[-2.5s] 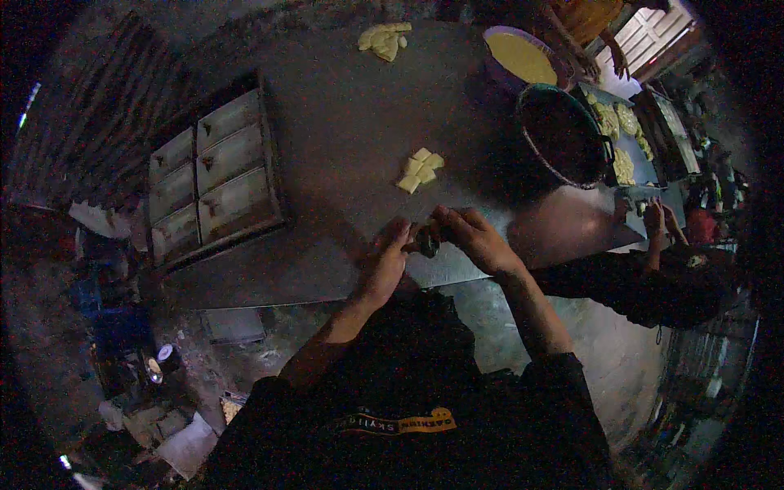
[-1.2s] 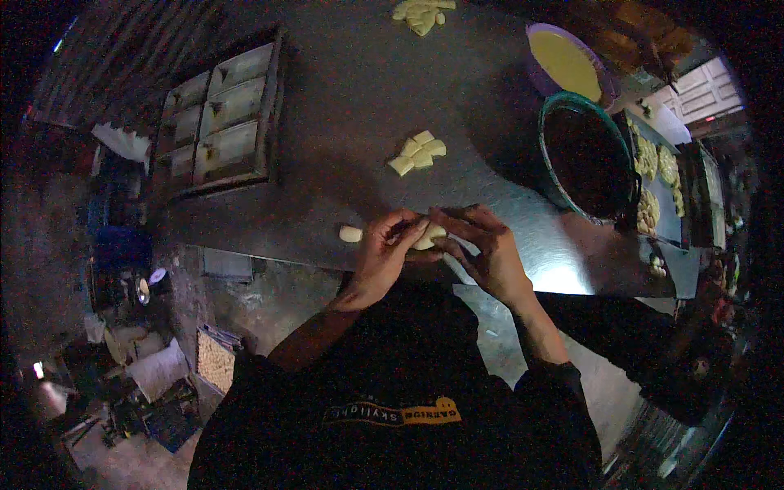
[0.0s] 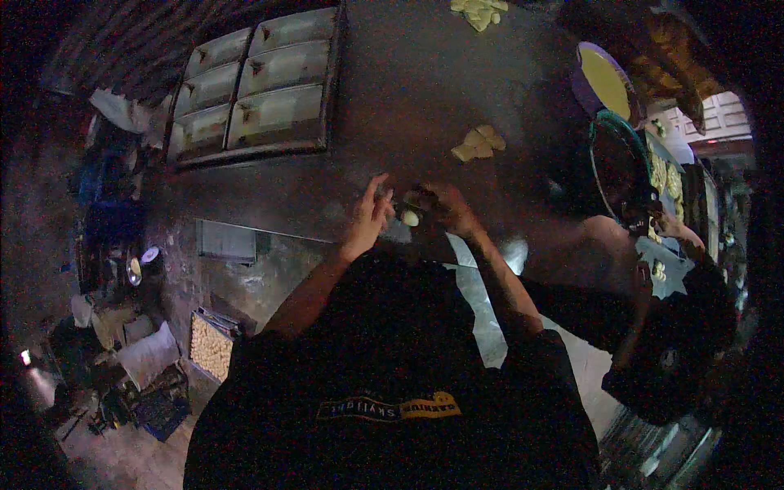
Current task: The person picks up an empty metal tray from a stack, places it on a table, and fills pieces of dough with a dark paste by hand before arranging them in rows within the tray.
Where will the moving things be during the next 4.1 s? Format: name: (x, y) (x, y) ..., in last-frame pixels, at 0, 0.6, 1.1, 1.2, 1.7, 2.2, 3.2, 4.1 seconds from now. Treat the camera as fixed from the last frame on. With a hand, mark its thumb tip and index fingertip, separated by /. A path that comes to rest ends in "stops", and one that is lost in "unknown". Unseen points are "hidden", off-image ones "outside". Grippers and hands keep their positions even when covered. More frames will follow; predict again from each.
pale dough piece: (496, 142) (502, 147) (523, 150) (553, 164) (640, 244) (636, 265) (591, 158) (490, 206)
left hand: (396, 202)/(391, 180) (424, 215)/(430, 193) (466, 144)/(476, 124) (479, 152)/(486, 136) (587, 242)/(593, 231) (579, 275)/(584, 235) (486, 208)/(491, 190) (452, 199)/(455, 183)
right hand: (422, 210)/(415, 189) (499, 154)/(502, 148) (512, 144)/(517, 140) (534, 164)/(543, 156) (573, 242)/(587, 224) (572, 254)/(559, 252) (584, 157)/(577, 152) (482, 223)/(475, 195)

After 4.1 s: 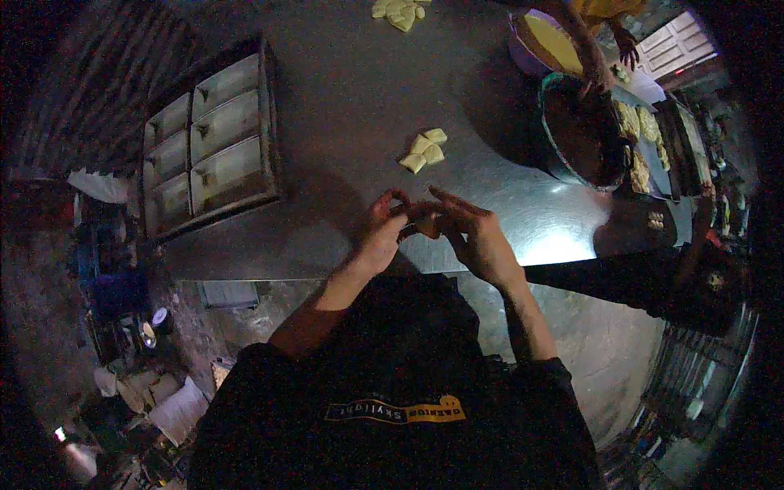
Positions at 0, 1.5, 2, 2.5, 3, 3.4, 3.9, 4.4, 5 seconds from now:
pale dough piece: (424, 225) (395, 241) (397, 238) (389, 236) (381, 234) (374, 233) stops
pale dough piece: (435, 136) (435, 136) (435, 136) (435, 136) (473, 144) (509, 153) (538, 153) (565, 154) (492, 181)
left hand: (409, 212)/(410, 195) (394, 235)/(399, 223) (382, 244)/(392, 204) (363, 240)/(362, 215) (432, 182)/(424, 163) (479, 161)/(477, 152) (568, 283)/(578, 250) (527, 219)/(491, 154) (442, 209)/(427, 174)
right hand: (443, 230)/(427, 205) (429, 266)/(413, 252) (409, 245)/(405, 226) (378, 233)/(371, 217) (430, 137)/(437, 123) (504, 160)/(511, 139) (537, 260)/(552, 235) (568, 159)/(563, 156) (549, 144)/(548, 134)

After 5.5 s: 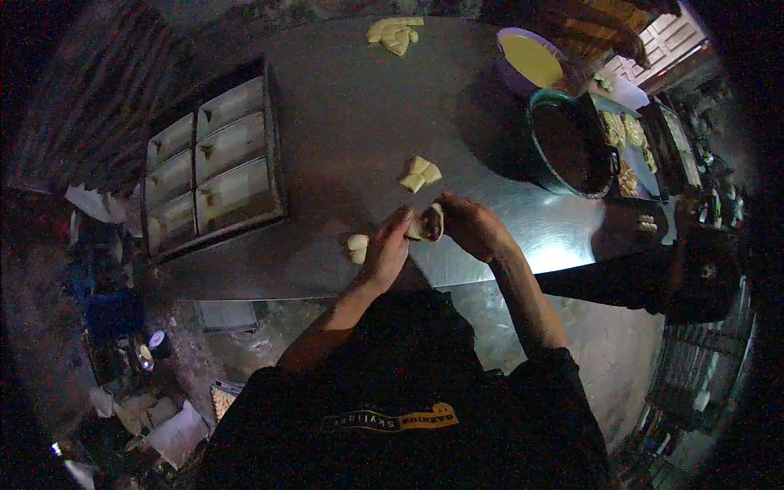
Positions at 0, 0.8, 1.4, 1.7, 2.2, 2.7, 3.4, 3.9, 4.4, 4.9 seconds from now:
pale dough piece: (429, 223) (458, 237) (461, 228) (445, 247) (407, 238) (376, 231) hidden hidden (375, 236) (375, 236)
pale dough piece: (431, 174) (431, 174) (431, 174) (431, 174) (431, 174) (431, 174) (450, 172) (488, 184) (583, 215) (570, 249)
left hand: (403, 218)/(407, 205) (443, 230)/(448, 219) (449, 226)/(451, 220) (458, 253)/(451, 231) (367, 246)/(374, 241) (358, 234)/(356, 214) (395, 221)/(388, 206) (423, 185)/(424, 164) (552, 226)/(547, 211) (552, 265)/(553, 239)
right hand: (445, 196)/(426, 205) (473, 242)/(470, 230) (477, 232)/(466, 220) (454, 246)/(447, 240) (403, 280)/(385, 266) (388, 237)/(373, 224) (441, 173)/(444, 163) (475, 194)/(481, 178) (547, 233)/(564, 206) (538, 249)/(527, 253)

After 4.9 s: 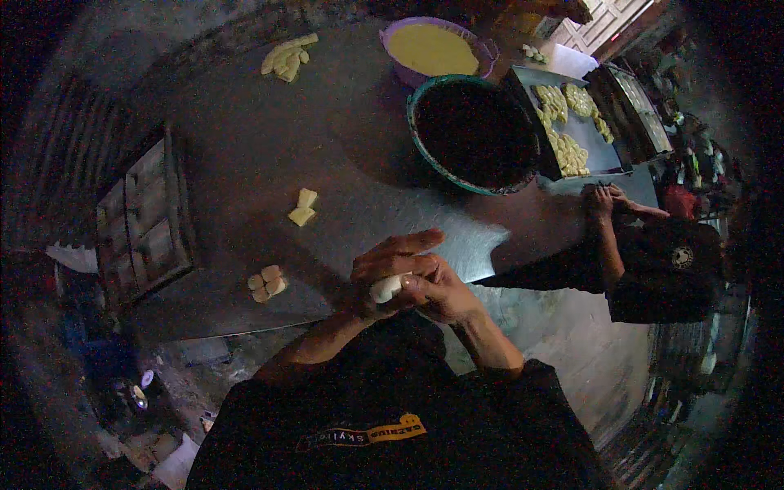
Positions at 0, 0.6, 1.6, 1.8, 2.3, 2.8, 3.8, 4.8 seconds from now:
pale dough piece: (387, 288) (454, 167) (278, 248) (285, 258) (302, 269) (306, 261) (284, 276) (285, 276)
pale dough piece: (306, 198) (306, 198) (306, 198) (306, 198) (306, 198) (306, 198) (306, 198) (351, 162)
left hand: (420, 293)/(429, 257) (341, 263)/(287, 208) (302, 255)/(299, 237) (300, 254)/(295, 233) (330, 272)/(328, 253) (306, 251)/(325, 248) (288, 285)/(275, 255) (327, 230)/(315, 216)
right hand: (407, 273)/(397, 279) (448, 153)/(444, 135) (315, 242)/(300, 218) (319, 262)/(301, 244) (340, 262)/(338, 255) (339, 260)/(326, 250) (304, 277)/(291, 263) (358, 171)/(356, 153)

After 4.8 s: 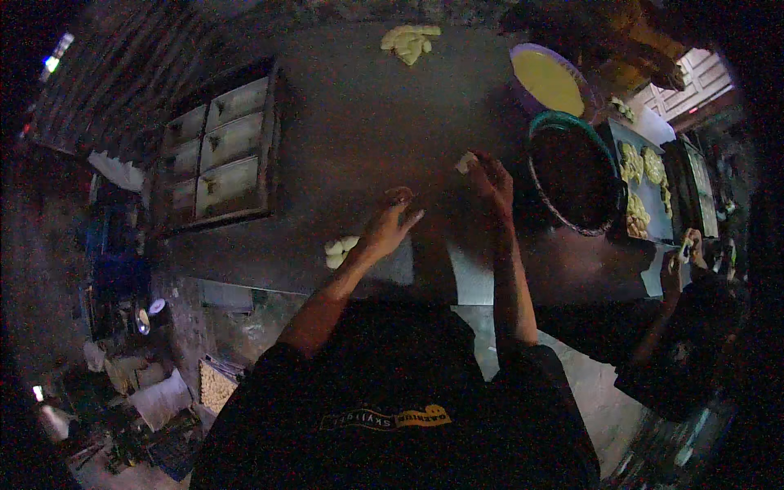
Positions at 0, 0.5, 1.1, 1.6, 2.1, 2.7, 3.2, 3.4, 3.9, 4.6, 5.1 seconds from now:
pale dough piece: (466, 163) (504, 230) (524, 192) (550, 167) (449, 214) (409, 231) (426, 255) (418, 246) (408, 267) (373, 238) hidden
left hand: (420, 218)/(410, 201) (509, 241)/(513, 218) (486, 246)/(464, 184) (379, 242)/(363, 199) (404, 222)/(418, 212) (398, 238)/(395, 221) (432, 266)/(429, 241) (414, 240)/(413, 229) (414, 274)/(415, 248) (350, 237)/(352, 225) (372, 256)/(365, 231)
right hand: (469, 173)/(471, 156) (499, 241)/(511, 220) (532, 195)/(526, 185) (553, 167)/(556, 179) (468, 196)/(456, 203) (432, 243)/(415, 219) (444, 252)/(442, 246) (438, 246)/(430, 226) (415, 274)/(414, 263) (378, 249)/(373, 229) (384, 233)/(376, 214)

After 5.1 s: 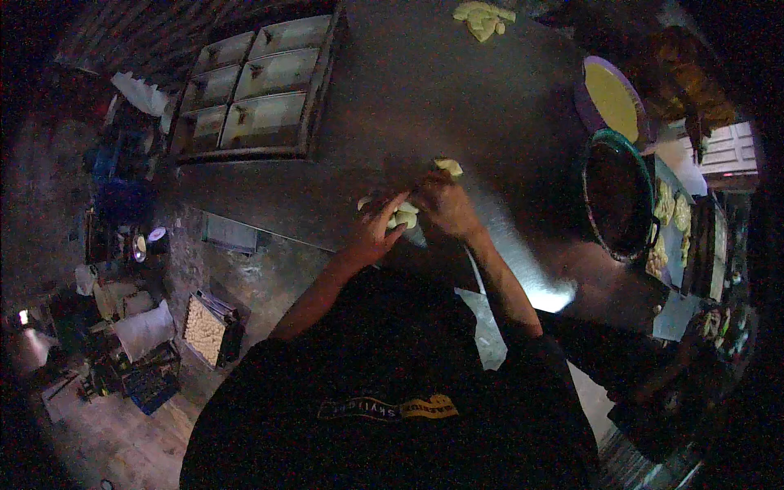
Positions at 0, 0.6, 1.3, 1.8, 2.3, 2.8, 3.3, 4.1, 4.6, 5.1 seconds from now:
pale dough piece: (447, 167) (449, 191) (493, 287) (584, 193) (539, 188) (459, 184) (445, 223) (473, 236) (451, 224) (435, 216)
left hand: (403, 224)/(401, 196) (432, 210)/(450, 187) (513, 309)/(535, 281) (492, 255)/(456, 165) (470, 230)/(472, 189) (434, 207)/(439, 192) (437, 208)/(448, 204) (468, 225)/(477, 221) (419, 231)/(429, 228) (416, 224)/(424, 187)
right hand: (420, 202)/(416, 181) (452, 206)/(456, 182) (503, 284)/(493, 269) (592, 193)/(591, 194) (588, 188)/(588, 180) (465, 200)/(463, 184) (467, 237)/(464, 211) (489, 249)/(486, 229) (442, 278)/(438, 254) (440, 227)/(434, 210)

